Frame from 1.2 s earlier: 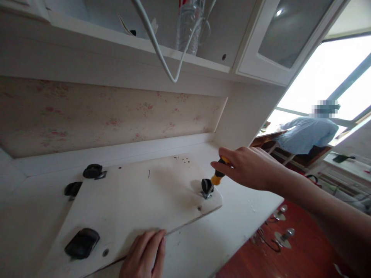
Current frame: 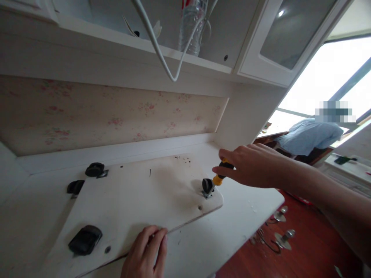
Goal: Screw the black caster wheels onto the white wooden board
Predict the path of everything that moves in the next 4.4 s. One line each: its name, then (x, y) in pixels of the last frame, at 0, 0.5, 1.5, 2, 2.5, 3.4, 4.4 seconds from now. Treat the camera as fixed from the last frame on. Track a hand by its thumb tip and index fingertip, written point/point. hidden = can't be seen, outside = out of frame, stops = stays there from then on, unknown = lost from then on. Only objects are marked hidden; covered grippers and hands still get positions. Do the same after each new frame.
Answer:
right hand: (217, 169)/(225, 163) (219, 172)/(227, 168) (220, 170)/(230, 164) (219, 178)/(221, 169) (220, 169)/(228, 164) (215, 170)/(231, 166) (217, 172)/(227, 166)

